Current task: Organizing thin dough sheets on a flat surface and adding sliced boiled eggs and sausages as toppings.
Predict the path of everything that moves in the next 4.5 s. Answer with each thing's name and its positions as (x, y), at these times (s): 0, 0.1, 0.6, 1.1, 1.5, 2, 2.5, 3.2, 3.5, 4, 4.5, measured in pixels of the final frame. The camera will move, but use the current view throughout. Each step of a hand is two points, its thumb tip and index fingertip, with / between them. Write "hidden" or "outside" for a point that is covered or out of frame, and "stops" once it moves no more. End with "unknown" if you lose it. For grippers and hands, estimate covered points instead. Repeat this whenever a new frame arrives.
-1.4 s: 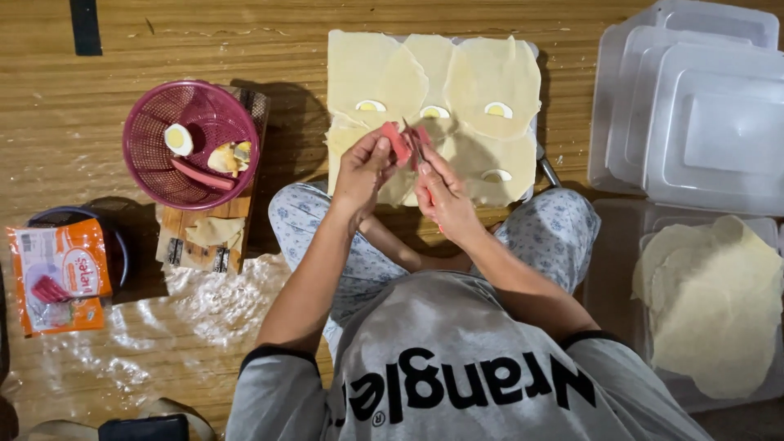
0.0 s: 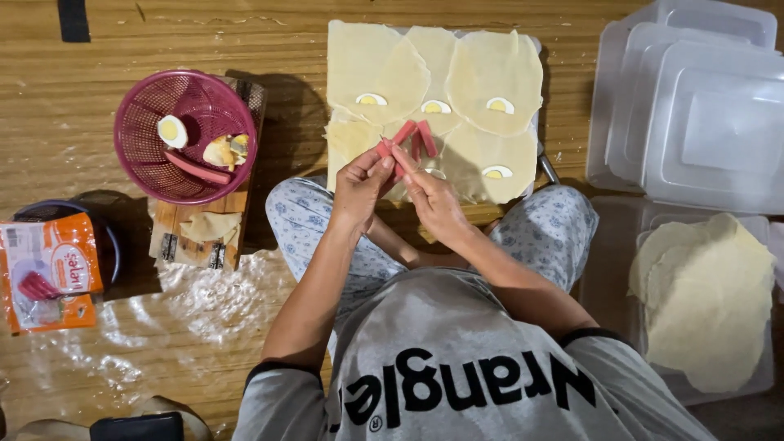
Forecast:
small knife with red handle: (399, 159) (402, 154) (393, 164) (400, 169) (404, 174) (419, 174) (409, 104) (397, 79) (420, 120) (435, 112) (437, 100)
pink sausage slice: hidden hidden hidden hidden hidden (393, 164) (376, 117) (363, 104) stops
pink sausage slice: (388, 157) (384, 160) (383, 161) (391, 162) (394, 154) (380, 170) (346, 173) (350, 178) (355, 176) (352, 177) (348, 179)
pink sausage slice: hidden hidden hidden hidden hidden hidden hidden hidden (405, 132) (419, 126) (423, 117)
left hand: (387, 162)/(386, 146) (382, 163)/(381, 148) (381, 163)/(382, 149) (389, 163)/(389, 147) (402, 163)/(396, 145) (387, 166)/(389, 152) (357, 163)/(353, 162) (361, 181)/(360, 174) (363, 179)/(356, 170) (390, 153)/(381, 150) (391, 151)/(386, 149)
right hand: (406, 175)/(394, 147) (408, 170)/(398, 141) (401, 176)/(395, 154) (406, 181)/(396, 156) (411, 175)/(403, 148) (424, 147)/(429, 193) (391, 120)/(392, 123) (385, 100)/(403, 90) (420, 140)/(428, 136) (430, 130)/(438, 129) (427, 121)/(448, 114)

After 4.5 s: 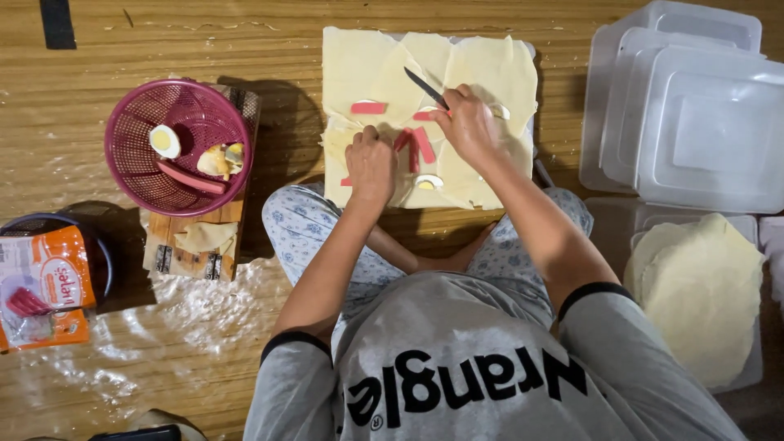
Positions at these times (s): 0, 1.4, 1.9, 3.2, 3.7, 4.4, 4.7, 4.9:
small knife with red handle: (437, 98) (516, 109) (501, 106) (490, 154) (446, 155) (433, 174) stops
pink sausage slice: (426, 115) hidden (452, 110) stops
pink sausage slice: (425, 145) (494, 112) (499, 114) (499, 105) stops
pink sausage slice: (414, 154) (414, 154) (414, 154) (477, 165) (489, 174) stops
pink sausage slice: (402, 140) hidden (412, 138) (400, 135) (425, 173) (418, 175) stops
left hand: (391, 150)/(385, 148) (428, 129)/(432, 129) (411, 173)/(422, 147) (405, 138)/(392, 138) (430, 183)/(429, 180) (419, 179)/(408, 176) stops
right hand: (427, 119)/(448, 112) (490, 123)/(496, 110) (489, 122)/(496, 108) (480, 168)/(488, 163) (428, 179)/(431, 167) stops

